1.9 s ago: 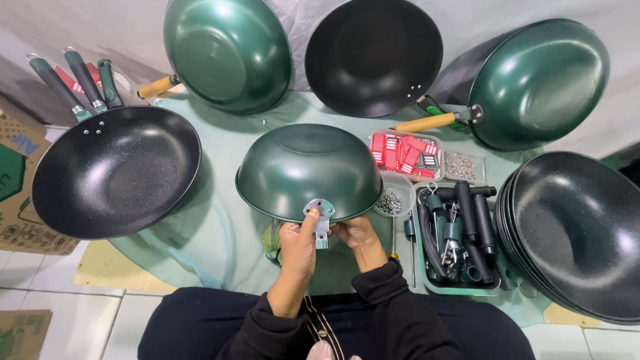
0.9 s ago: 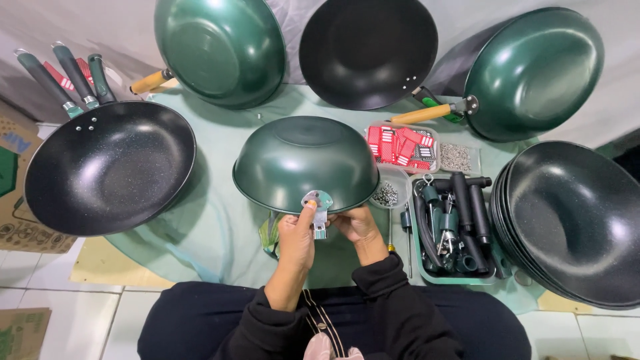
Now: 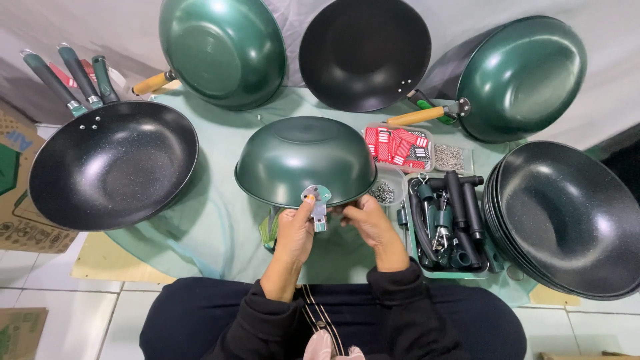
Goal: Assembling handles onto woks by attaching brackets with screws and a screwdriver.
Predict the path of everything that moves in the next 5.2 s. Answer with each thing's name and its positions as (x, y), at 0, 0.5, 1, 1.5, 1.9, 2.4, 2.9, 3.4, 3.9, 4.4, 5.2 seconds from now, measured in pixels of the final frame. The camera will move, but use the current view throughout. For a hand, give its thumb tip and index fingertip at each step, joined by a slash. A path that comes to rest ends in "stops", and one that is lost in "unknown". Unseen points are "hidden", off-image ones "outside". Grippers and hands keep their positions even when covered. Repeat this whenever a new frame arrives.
small silver nut: hidden hidden hidden hidden hidden hidden hidden hidden (414, 134) (326, 193) (318, 198)
right hand: (338, 213)/(336, 200) (325, 209)/(322, 204) (323, 205)/(317, 206) (321, 204)/(318, 205) (323, 204)/(318, 204) (419, 122)/(420, 116) (383, 192)/(383, 188) (378, 187)/(380, 182) (420, 140)/(417, 130) (329, 193)/(325, 192) (323, 197)/(321, 198)

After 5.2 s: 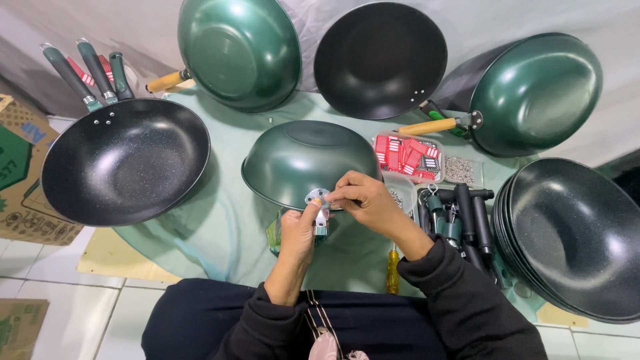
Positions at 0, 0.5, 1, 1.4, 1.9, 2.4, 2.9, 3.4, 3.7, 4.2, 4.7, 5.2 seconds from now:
right hand: (331, 201)/(328, 202) (331, 204)/(333, 203) (332, 204)/(335, 203) (331, 202)/(336, 205) (335, 207)/(339, 197) (334, 200)/(336, 203) (336, 200)/(340, 194) (335, 199)/(337, 205) (330, 202)/(339, 204) (338, 199)/(340, 198) (330, 202)/(341, 204) (340, 194)/(342, 193)

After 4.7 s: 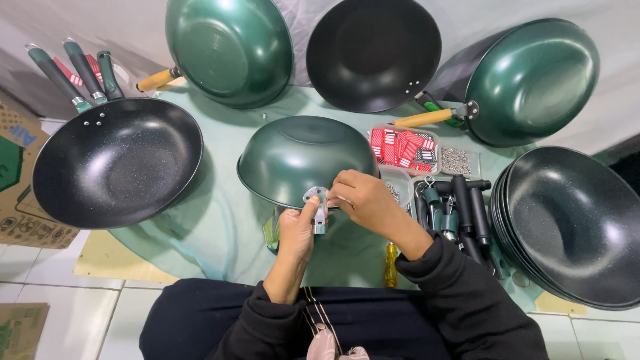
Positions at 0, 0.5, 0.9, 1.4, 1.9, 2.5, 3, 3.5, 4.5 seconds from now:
right hand: (325, 198)/(336, 200) (334, 190)/(336, 189) (329, 195)/(334, 200) (324, 198)/(335, 197) (329, 195)/(334, 196) (324, 198)/(339, 198) (335, 187)/(340, 189) (328, 194)/(339, 198) (328, 196)/(333, 198)

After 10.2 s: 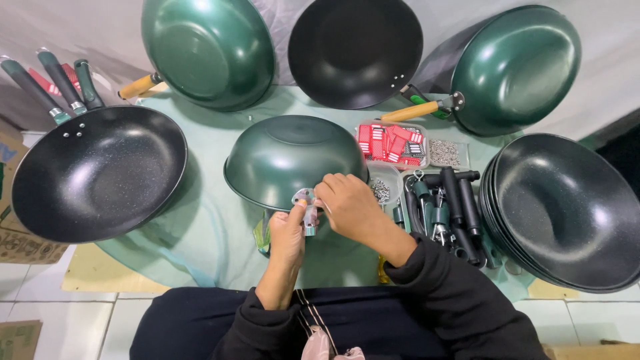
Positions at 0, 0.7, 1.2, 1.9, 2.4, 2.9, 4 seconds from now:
right hand: (311, 197)/(323, 197) (393, 159)/(393, 158) (377, 176)/(375, 172) (377, 180)/(376, 179) (381, 194)/(379, 194) (308, 200)/(305, 205) (310, 194)/(319, 200)

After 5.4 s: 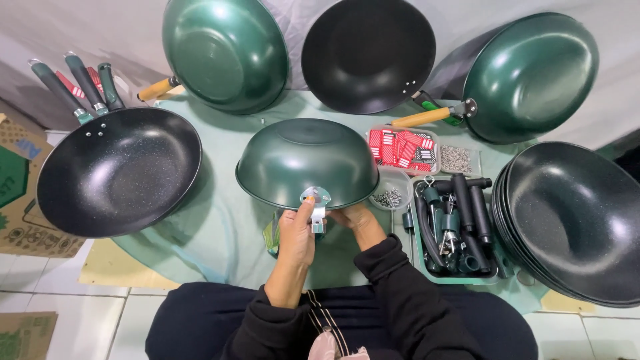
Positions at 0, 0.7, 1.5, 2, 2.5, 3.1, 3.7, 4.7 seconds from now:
right hand: (318, 196)/(313, 194) (400, 188)/(396, 185) (393, 183)/(388, 184) (386, 182)/(386, 181) (391, 176)/(393, 173) (348, 173)/(346, 169) (321, 194)/(318, 196) (317, 196)/(327, 196)

